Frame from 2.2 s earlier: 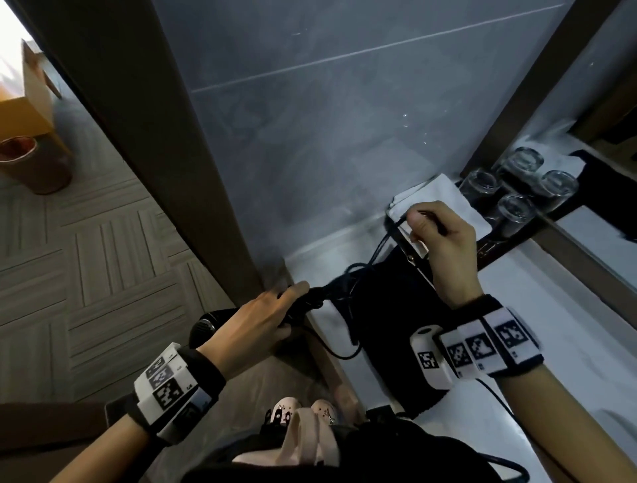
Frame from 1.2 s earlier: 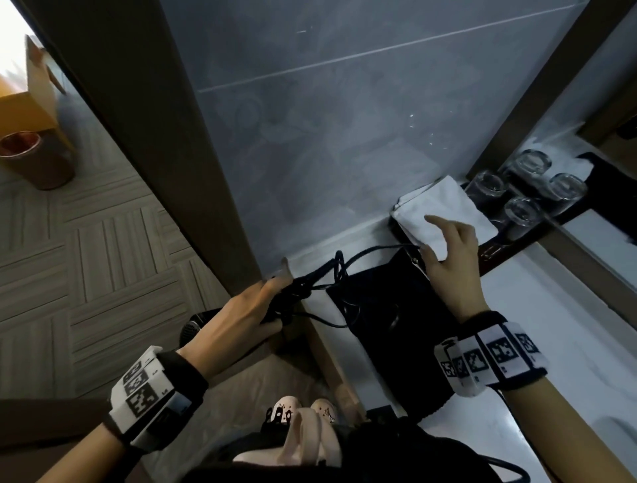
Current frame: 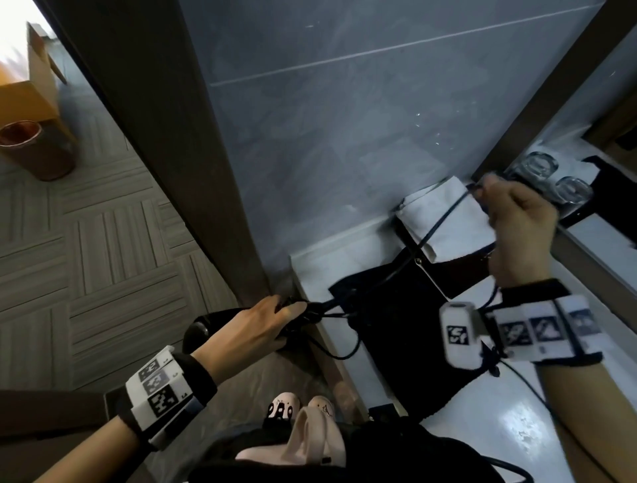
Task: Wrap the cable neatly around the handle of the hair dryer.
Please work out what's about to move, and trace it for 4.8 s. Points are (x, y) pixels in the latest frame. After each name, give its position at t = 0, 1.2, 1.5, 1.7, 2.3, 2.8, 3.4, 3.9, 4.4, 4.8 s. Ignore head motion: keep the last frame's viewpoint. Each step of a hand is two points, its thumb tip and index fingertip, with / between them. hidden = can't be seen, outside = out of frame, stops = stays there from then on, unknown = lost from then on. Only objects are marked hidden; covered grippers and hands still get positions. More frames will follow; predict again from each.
black hair dryer with cord: (257, 322) (267, 325) (273, 329) (274, 332) (291, 331) (294, 334) (293, 329) (273, 333) (276, 332) (268, 330)
left hand: (287, 331)/(305, 296) (302, 324)/(313, 282) (303, 335)/(317, 293) (307, 333)/(313, 291) (317, 333)/(323, 291) (320, 340)/(325, 296) (317, 332)/(329, 290) (307, 339)/(332, 304) (303, 339)/(311, 298) (282, 334)/(285, 296)
right hand: (482, 179)/(474, 193) (389, 236)/(389, 242) (376, 242)/(379, 244) (370, 302)/(363, 264) (333, 323)/(348, 261) (337, 327)/(347, 282) (344, 295)/(357, 262) (380, 238)/(377, 242) (391, 252)/(390, 258) (417, 234)/(420, 253)

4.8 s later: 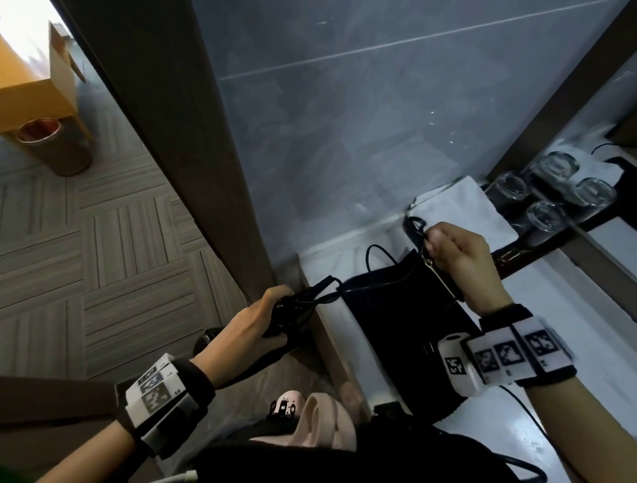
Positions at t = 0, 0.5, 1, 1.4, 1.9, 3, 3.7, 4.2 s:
black hair dryer with cord: (274, 329) (261, 304) (267, 306) (256, 295) (257, 292) (303, 324) (301, 329) (300, 336)
left hand: (288, 333)/(292, 295) (277, 294)/(260, 258) (283, 295)/(264, 261) (270, 283)/(250, 249) (266, 283)/(247, 247) (328, 323)/(327, 279) (323, 336)/(331, 295) (335, 348)/(343, 324)
right hand: (428, 235)/(431, 254) (435, 221)/(430, 247) (403, 231)/(408, 231) (429, 226)/(427, 222) (450, 238)/(428, 231) (366, 250)/(347, 257) (336, 287)/(323, 278) (327, 311)/(326, 314)

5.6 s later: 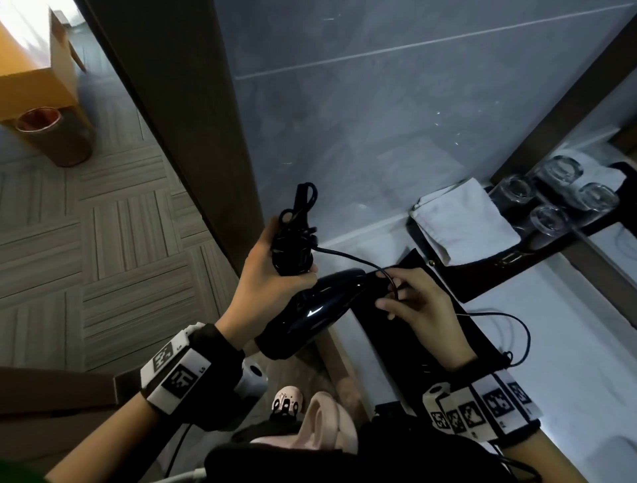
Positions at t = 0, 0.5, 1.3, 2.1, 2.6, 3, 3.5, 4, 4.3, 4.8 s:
black hair dryer with cord: (299, 284) (297, 289) (285, 274) (283, 273) (275, 274) (280, 281) (288, 284) (298, 279) (278, 262) (306, 290)
left hand: (316, 275)/(309, 234) (313, 276)/(306, 224) (300, 254)/(272, 219) (298, 252)/(268, 215) (291, 254)/(259, 224) (301, 260)/(266, 230) (307, 263)/(273, 239) (318, 259)/(285, 224) (299, 240)/(261, 211) (340, 296)/(324, 244)
right hand: (379, 302)/(378, 276) (358, 352)/(388, 340) (372, 331)/(372, 315) (395, 282)/(392, 295) (415, 308)/(409, 314) (414, 323)/(404, 329) (401, 321)/(410, 306) (399, 317)/(397, 330) (400, 321)/(394, 333) (373, 288)/(382, 289)

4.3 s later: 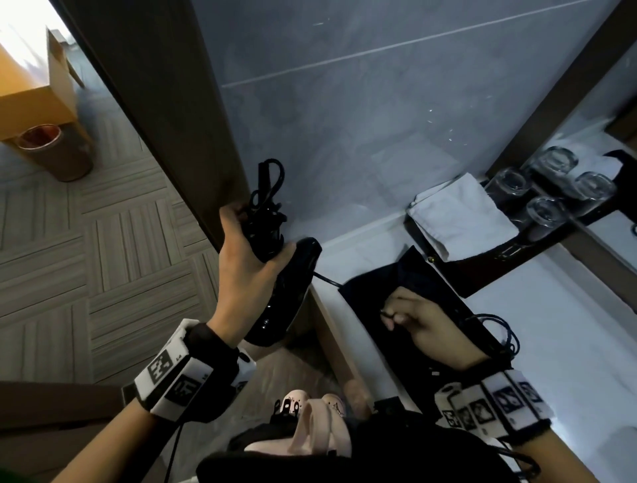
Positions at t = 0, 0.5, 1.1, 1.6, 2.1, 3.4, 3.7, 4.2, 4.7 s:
black hair dryer with cord: (275, 264) (305, 291) (321, 296) (294, 276) (284, 278) (312, 287) (311, 288) (301, 282) (310, 285)
left hand: (294, 242)/(255, 215) (339, 295)/(320, 245) (352, 313)/(346, 256) (315, 263)/(289, 226) (298, 265)/(280, 231) (334, 280)/(316, 242) (337, 276)/(317, 241) (320, 272)/(305, 234) (340, 277)/(318, 231)
right hand: (400, 318)/(394, 330) (365, 284)/(375, 286) (350, 234)/(364, 254) (364, 286)/(363, 277) (368, 310)/(378, 319) (387, 280)/(391, 265) (408, 275)/(393, 263) (403, 284)/(401, 277) (408, 294)/(392, 297)

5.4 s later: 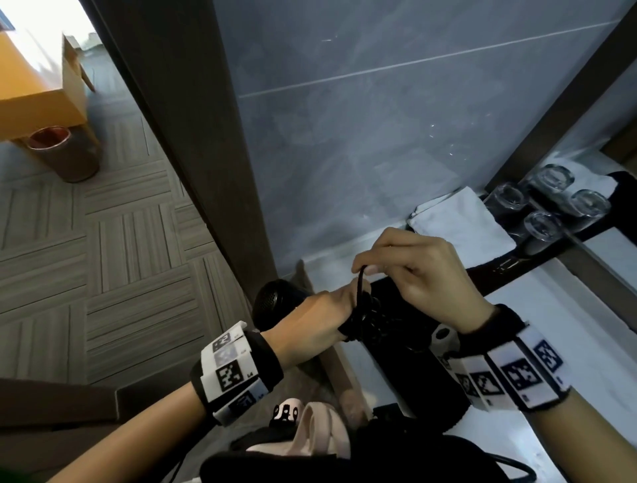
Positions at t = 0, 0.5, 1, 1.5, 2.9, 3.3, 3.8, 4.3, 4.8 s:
black hair dryer with cord: (323, 313) (331, 299) (299, 283) (293, 281) (297, 317) (315, 309) (305, 284) (322, 296) (354, 299)
left hand: (362, 323)/(369, 307) (351, 303)/(345, 261) (321, 267)/(302, 237) (316, 270)/(299, 239) (330, 324)/(342, 297) (358, 321)/(355, 259) (328, 273)/(309, 235) (348, 290)/(349, 272) (370, 304)/(370, 267)
right hand: (380, 260)/(356, 267) (370, 285)/(357, 268) (411, 279)/(406, 269) (394, 291)/(387, 298) (387, 239)/(358, 255) (346, 288)/(331, 289) (382, 273)/(369, 275) (339, 296)/(361, 295) (379, 243)/(369, 247)

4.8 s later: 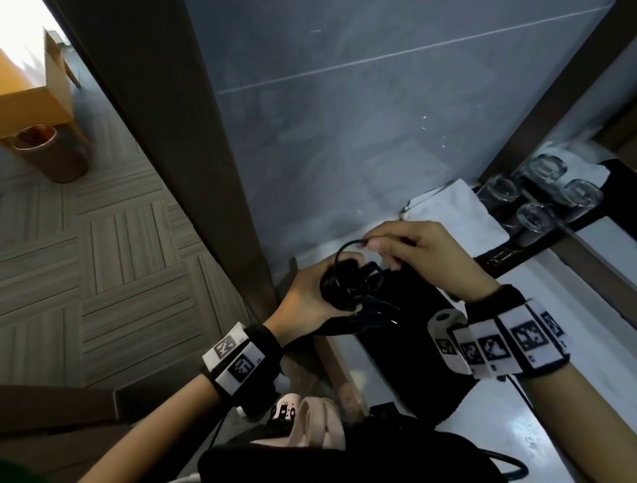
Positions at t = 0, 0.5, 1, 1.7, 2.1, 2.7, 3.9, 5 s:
black hair dryer with cord: (346, 297) (357, 293) (373, 301) (375, 289) (378, 289) (377, 288) (382, 291) (375, 292)
left hand: (363, 302)/(362, 264) (371, 299)/(369, 259) (388, 326)/(380, 251) (380, 278)/(382, 258) (382, 274)/(379, 260) (378, 274)/(371, 264) (374, 291)/(357, 302) (351, 271)/(373, 261)
right hand: (370, 241)/(360, 244) (387, 291)/(376, 281) (396, 289)/(390, 288) (423, 296)/(406, 265) (431, 281)/(414, 263) (401, 301)/(416, 269) (373, 271)/(407, 267) (386, 274)/(403, 253)

